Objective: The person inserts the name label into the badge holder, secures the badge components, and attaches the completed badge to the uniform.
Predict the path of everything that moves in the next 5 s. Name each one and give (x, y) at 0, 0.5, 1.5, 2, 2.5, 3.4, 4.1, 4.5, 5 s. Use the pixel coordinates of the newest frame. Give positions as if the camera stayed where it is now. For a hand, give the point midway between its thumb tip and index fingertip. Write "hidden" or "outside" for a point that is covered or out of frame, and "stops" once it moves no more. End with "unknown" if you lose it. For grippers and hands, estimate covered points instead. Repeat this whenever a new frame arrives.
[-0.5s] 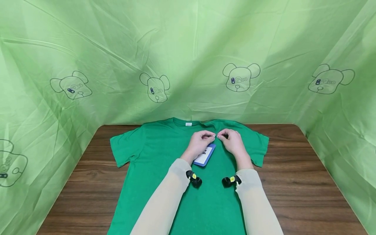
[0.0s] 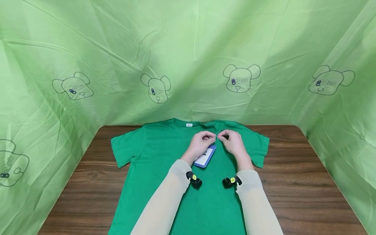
blue badge holder with name label and clip: (205, 156) (215, 157) (220, 157) stops

